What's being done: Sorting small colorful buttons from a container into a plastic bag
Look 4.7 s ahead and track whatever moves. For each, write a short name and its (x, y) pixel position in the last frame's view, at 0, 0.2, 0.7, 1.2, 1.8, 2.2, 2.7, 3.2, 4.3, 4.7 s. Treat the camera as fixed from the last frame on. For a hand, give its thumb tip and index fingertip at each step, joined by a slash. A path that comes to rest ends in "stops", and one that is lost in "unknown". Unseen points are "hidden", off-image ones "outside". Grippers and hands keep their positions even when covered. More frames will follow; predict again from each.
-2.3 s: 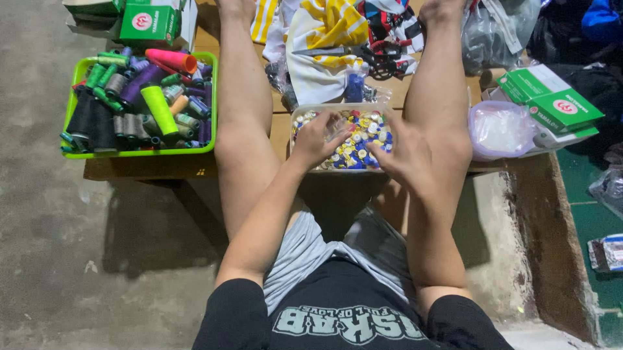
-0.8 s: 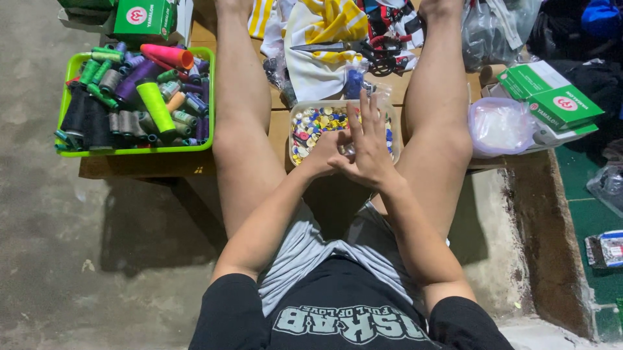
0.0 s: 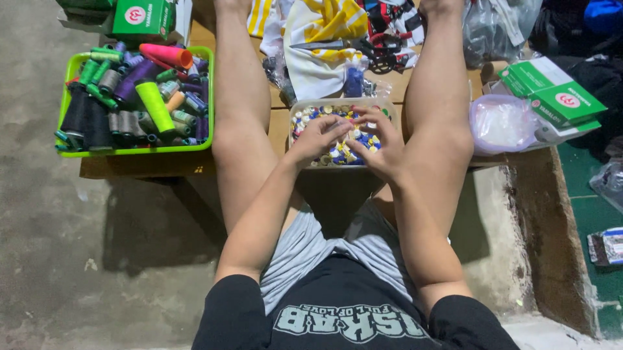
small clear plastic bag: (340, 127) (340, 132) (339, 147) (341, 149) (340, 143) (342, 142) (344, 141) (341, 136) (323, 124) (316, 120)
left hand: (349, 124)/(353, 127) (347, 123)/(352, 134) (354, 125)/(352, 149) (357, 151)/(355, 155) (354, 149)/(355, 146) (357, 142)/(362, 143) (353, 148)/(357, 129) (350, 139)/(358, 130) (345, 144)/(348, 136) (333, 125)/(329, 110)
right hand: (343, 142)/(353, 121) (343, 146)/(350, 132) (345, 144)/(347, 145) (344, 150)/(343, 148) (342, 152)/(339, 141) (344, 150)/(343, 143) (341, 145)/(347, 139) (343, 144)/(343, 135) (320, 179)/(310, 128) (382, 103)/(391, 118)

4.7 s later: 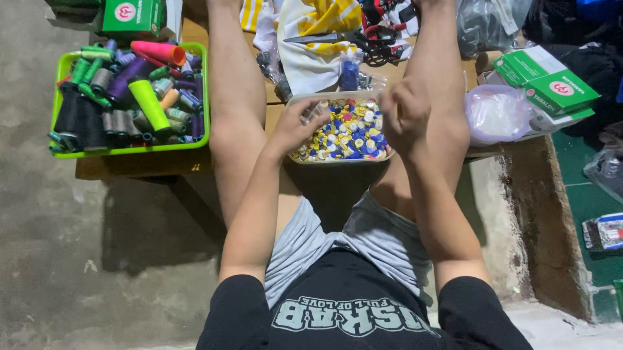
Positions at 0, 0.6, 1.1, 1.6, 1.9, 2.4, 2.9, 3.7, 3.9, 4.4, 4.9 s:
small clear plastic bag: (312, 114) (322, 110) (319, 105) (319, 108) (324, 110) (325, 114) (331, 121) (311, 113) (310, 113) (324, 135) (320, 127)
left hand: (330, 118)/(325, 103) (340, 113)/(334, 94) (332, 109)/(328, 93) (330, 111)/(329, 101) (333, 113)/(328, 101) (336, 122)/(333, 101) (338, 130)/(340, 108) (327, 114)/(318, 99) (325, 115)/(316, 101) (340, 145)/(338, 130) (334, 130)/(330, 116)
right hand: (378, 94)/(388, 109) (366, 125)/(367, 108) (344, 113)/(341, 110) (330, 117)/(333, 114) (334, 118)/(333, 113) (347, 109)/(348, 100) (339, 119)/(343, 107) (347, 112)/(347, 104) (347, 144)/(344, 124) (307, 169)/(324, 90) (344, 168)/(337, 110)

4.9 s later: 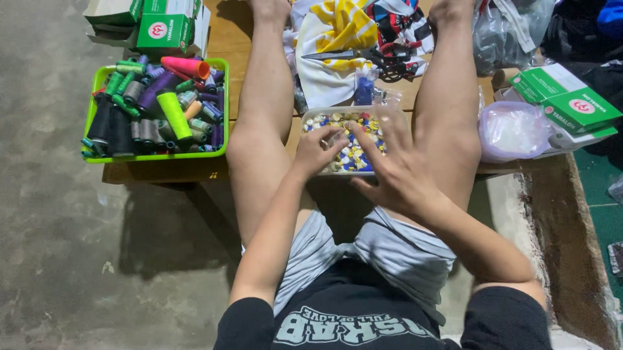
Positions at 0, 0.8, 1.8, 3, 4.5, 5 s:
small clear plastic bag: (334, 139) (334, 113) (317, 113) (328, 123) (343, 133) (349, 137)
left hand: (347, 143)/(344, 129) (349, 118)/(344, 106) (330, 109)/(326, 105) (339, 121)/(336, 112) (349, 142)/(352, 123) (350, 149)/(354, 127)
right hand: (356, 180)/(351, 123) (340, 138)/(347, 131) (348, 145)/(348, 136) (357, 132)/(354, 129) (365, 132)/(365, 122) (353, 136)/(356, 121)

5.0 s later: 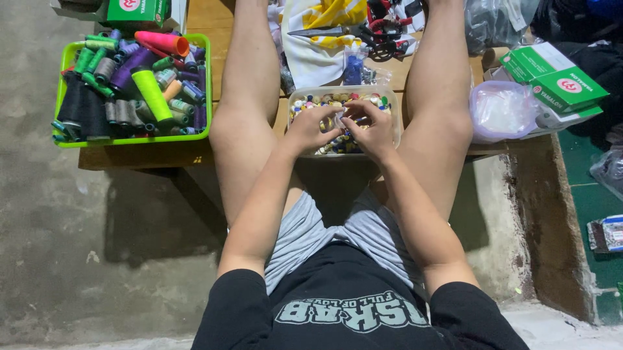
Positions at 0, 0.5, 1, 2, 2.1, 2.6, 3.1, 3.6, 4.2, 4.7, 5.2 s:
small clear plastic bag: (338, 119) (331, 121) (332, 132) (336, 108) (339, 109) (345, 117) (363, 112) (382, 111) (379, 113) (402, 107) (395, 125)
left hand: (339, 131)/(343, 107) (340, 131)/(342, 110) (348, 145)/(349, 126) (347, 115)/(341, 105) (348, 114)/(342, 108) (344, 117)/(339, 108) (314, 96)/(334, 100) (328, 119)/(336, 127) (332, 106)/(322, 134) (366, 136)/(374, 114) (348, 112)/(350, 108)
right hand: (341, 116)/(345, 101) (360, 127)/(365, 106) (307, 155)/(334, 85) (333, 138)/(344, 91) (328, 139)/(344, 87) (340, 123)/(345, 104) (356, 120)/(357, 95) (367, 117)/(378, 88) (365, 116)/(370, 101) (396, 107)/(392, 76) (390, 120)/(391, 126)

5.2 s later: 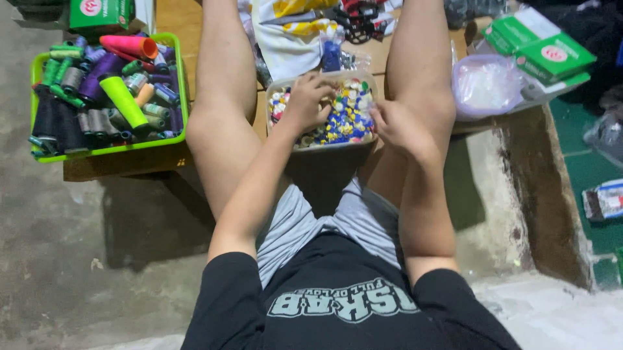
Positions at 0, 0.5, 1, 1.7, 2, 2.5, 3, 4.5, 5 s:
small clear plastic bag: (376, 115) (399, 73) (386, 82) (376, 87) (378, 88) (363, 95) (372, 89) (357, 100) (337, 122)
left hand: (330, 104)/(331, 101) (358, 124)/(363, 117) (346, 103)/(343, 103) (356, 105)/(362, 99) (354, 107)/(349, 109) (349, 112)/(347, 107) (347, 100)/(348, 95) (334, 80)/(333, 76) (329, 73)/(328, 71)
right hand: (371, 110)/(373, 115) (412, 63)/(398, 63) (378, 79)/(381, 65) (369, 89)/(378, 71) (375, 89)/(378, 73) (356, 104)/(363, 83) (356, 107)/(370, 70) (359, 106)/(351, 92) (337, 139)/(323, 120)

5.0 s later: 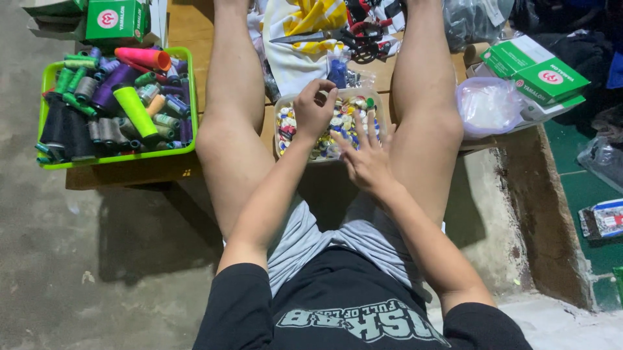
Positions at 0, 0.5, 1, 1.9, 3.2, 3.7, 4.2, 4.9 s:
small clear plastic bag: (341, 137) (322, 156) (366, 95) (370, 91) (362, 98) (356, 110) (348, 120) (382, 112)
left hand: (336, 89)/(335, 88) (336, 92)/(335, 90) (328, 98)/(340, 95) (354, 130)/(360, 124) (351, 139)/(352, 140) (338, 105)/(339, 96) (340, 115)/(343, 111) (350, 119)/(351, 112)
right hand: (341, 152)/(328, 133) (330, 169)/(331, 152) (356, 130)/(371, 103) (357, 130)/(362, 103) (330, 118)/(351, 106) (348, 122)/(353, 117) (344, 126)/(346, 117) (368, 113)/(371, 113)

